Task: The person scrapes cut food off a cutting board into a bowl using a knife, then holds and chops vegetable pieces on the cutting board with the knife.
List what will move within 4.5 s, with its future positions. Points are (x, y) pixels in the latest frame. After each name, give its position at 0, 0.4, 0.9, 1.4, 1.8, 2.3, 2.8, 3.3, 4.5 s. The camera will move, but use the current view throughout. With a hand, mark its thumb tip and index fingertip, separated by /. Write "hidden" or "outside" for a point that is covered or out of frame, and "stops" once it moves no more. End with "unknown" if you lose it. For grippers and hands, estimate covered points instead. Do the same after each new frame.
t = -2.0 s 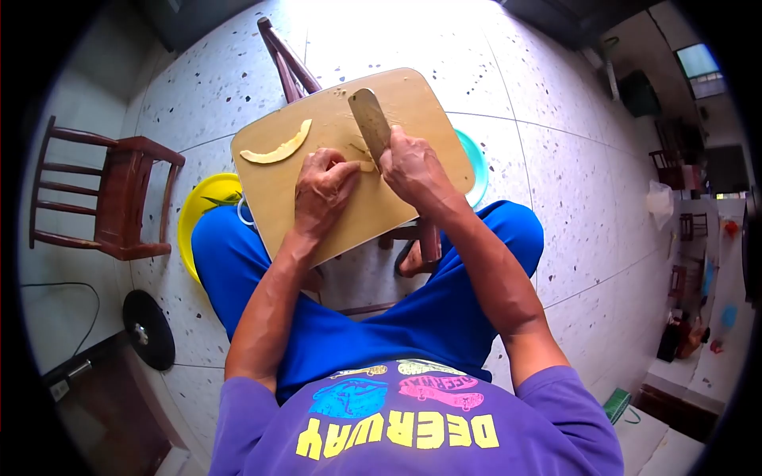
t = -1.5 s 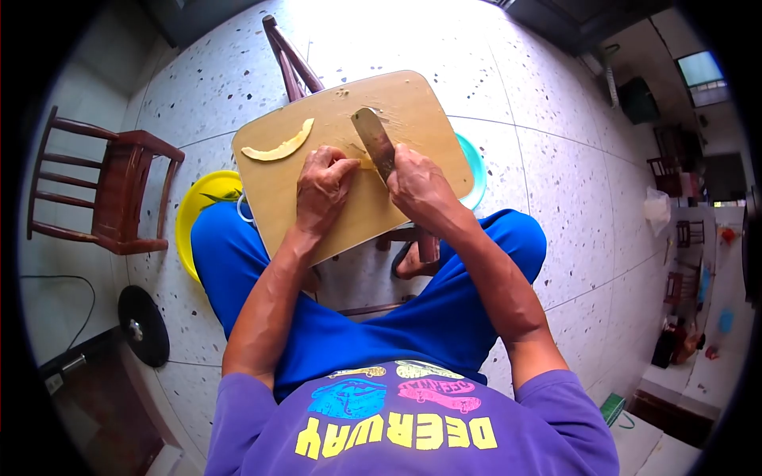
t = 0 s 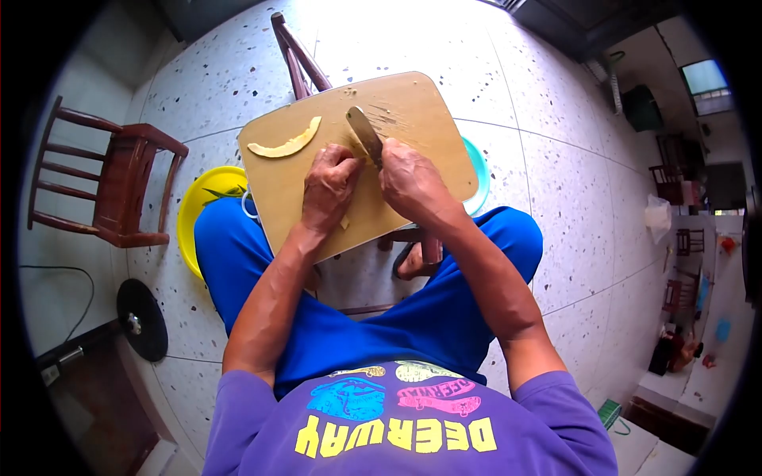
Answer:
left hand: (358, 167)/(361, 161) (354, 167)/(354, 166) (354, 169)/(355, 165) (355, 170)/(355, 168) (353, 171)/(355, 165) (355, 168)/(354, 164) (353, 173)/(353, 163) (348, 175)/(348, 173) (351, 175)/(354, 170)

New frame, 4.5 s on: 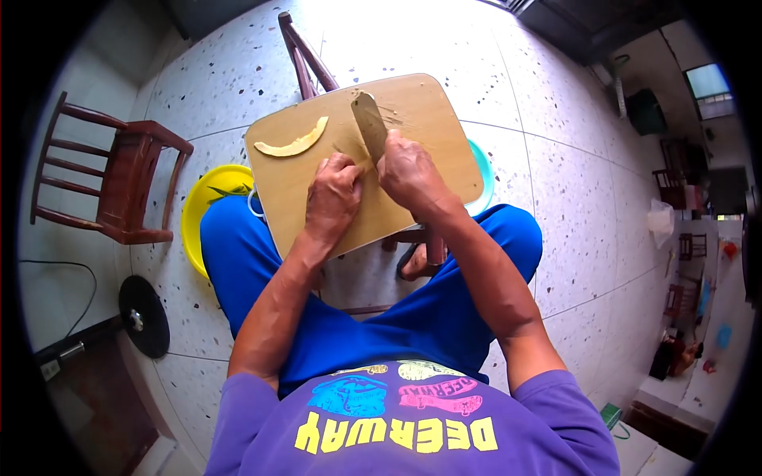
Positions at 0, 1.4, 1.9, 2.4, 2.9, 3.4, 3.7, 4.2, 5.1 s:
metal cleaver: (374, 133) (381, 128) (396, 139) (378, 144) (393, 137) (394, 136) (387, 141) (394, 129) (434, 136)
chopped yellow pumpkin pieces: hidden hidden (383, 163) (383, 163) (383, 163) (383, 163) (383, 163) (383, 163) (427, 164)
right hand: (386, 158)/(393, 154) (389, 150)/(398, 147) (417, 154)/(419, 150) (404, 156)/(404, 155) (415, 152)/(412, 149) (413, 149)/(415, 149) (408, 156)/(411, 154) (405, 149)/(409, 147) (442, 158)/(444, 164)

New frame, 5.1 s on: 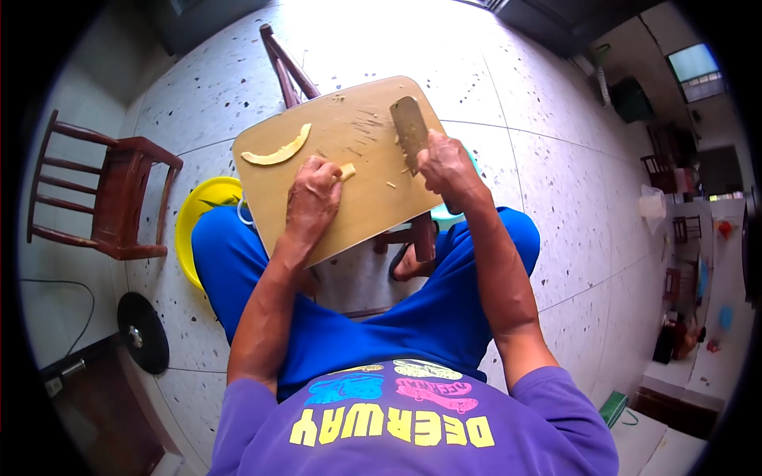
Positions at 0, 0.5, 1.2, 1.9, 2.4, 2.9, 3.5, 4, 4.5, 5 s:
metal cleaver: (413, 136) (468, 122) (448, 133) (380, 155) (373, 152) (363, 139) (363, 152) (371, 155) (368, 142) (356, 150)
left hand: (336, 182)/(337, 175) (336, 177)/(338, 172) (341, 175)/(343, 172) (346, 176)/(353, 171) stops
right hand: (422, 157)/(425, 161) (468, 142)/(475, 138) (456, 150)/(457, 146) (396, 174)/(394, 161) (390, 173)/(391, 162) (377, 162)/(379, 152) (381, 172)/(382, 162) (386, 176)/(389, 165) (382, 162)/(387, 153) (375, 172)/(377, 163)

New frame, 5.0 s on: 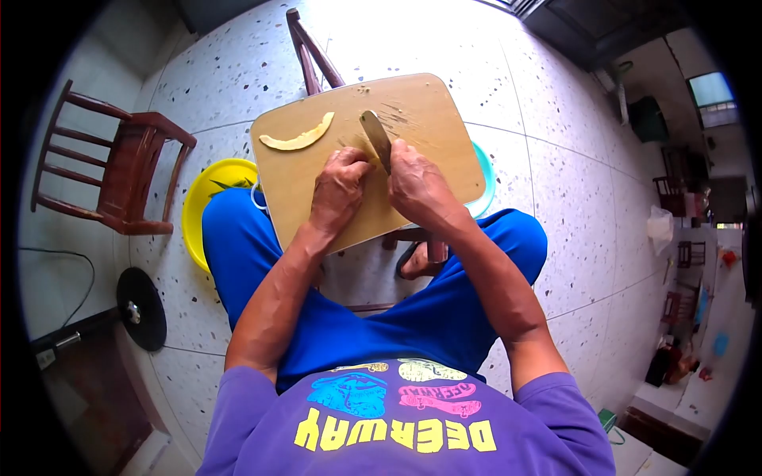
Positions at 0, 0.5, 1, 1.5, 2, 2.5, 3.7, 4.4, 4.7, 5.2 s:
metal cleaver: (380, 144) (388, 150) (390, 140) (378, 143) (385, 148) (385, 138) (384, 148) (381, 148) (377, 127) (379, 146)
right hand: (397, 168)/(399, 159) (403, 174)/(406, 163) (403, 161)/(407, 153) (396, 166)/(398, 157) (403, 170)/(404, 159) (399, 158)/(402, 149) (400, 173)/(403, 162) (395, 170)/(399, 159) (387, 149)/(393, 140) (393, 168)/(397, 159)

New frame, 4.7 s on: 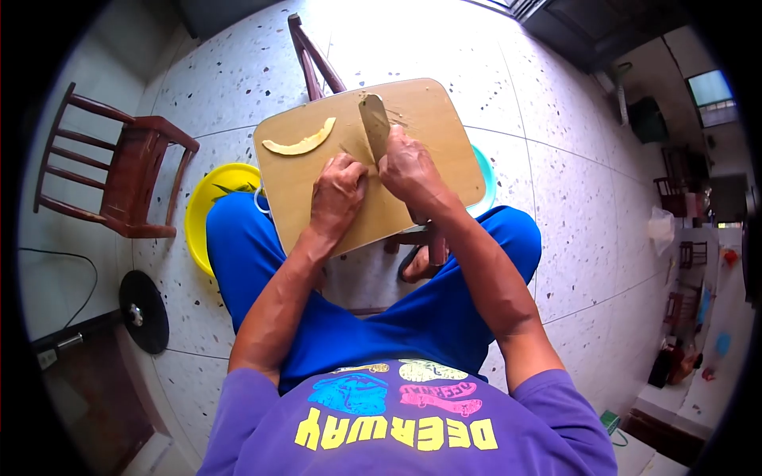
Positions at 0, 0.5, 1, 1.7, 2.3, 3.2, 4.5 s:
metal cleaver: (377, 132) (380, 151) (385, 128) (383, 149) (384, 152) (380, 152) (396, 151)
left hand: (363, 176)/(363, 174) (360, 174)/(362, 171) (361, 174)/(363, 171) (352, 172)/(352, 170) (355, 176)/(356, 174) (352, 176)/(355, 176) (351, 181)/(348, 179)
right hand: (388, 154)/(394, 145) (394, 172)/(398, 163) (398, 146)/(401, 139) (413, 163)/(403, 152) (417, 167)/(406, 154) (414, 167)/(407, 159) (411, 165)/(402, 156)

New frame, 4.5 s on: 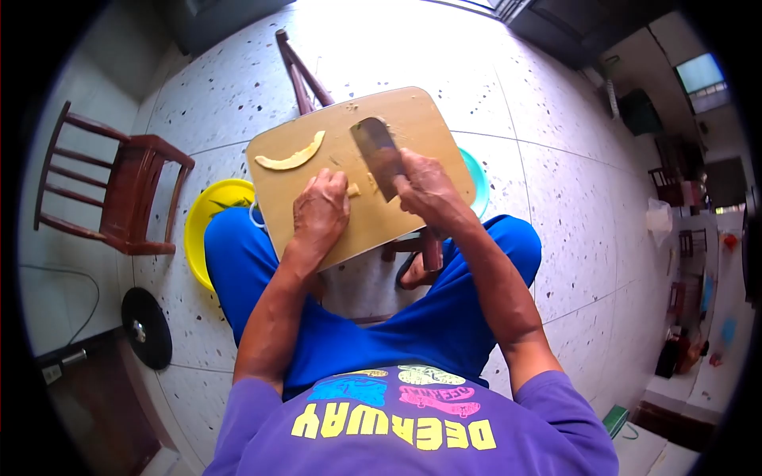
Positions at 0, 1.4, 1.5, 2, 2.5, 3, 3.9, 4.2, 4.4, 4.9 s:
metal cleaver: (383, 161) (406, 168) (402, 171) (389, 168) (390, 161) (382, 156) (386, 153) (379, 161) (377, 147) (380, 161)
short yellow pumpkin strip: (352, 190) (375, 180) (376, 179) (373, 178) stops
left hand: (342, 192)/(339, 190) (367, 185)/(368, 181) stops
right hand: (399, 173)/(390, 165) (420, 186)/(419, 177) (416, 187)/(414, 179) (407, 188)/(406, 176) (404, 182)/(407, 172) (399, 176)/(399, 168) (402, 175)/(403, 166) (399, 181)/(398, 172) (391, 168)/(391, 160) (397, 180)/(398, 171)

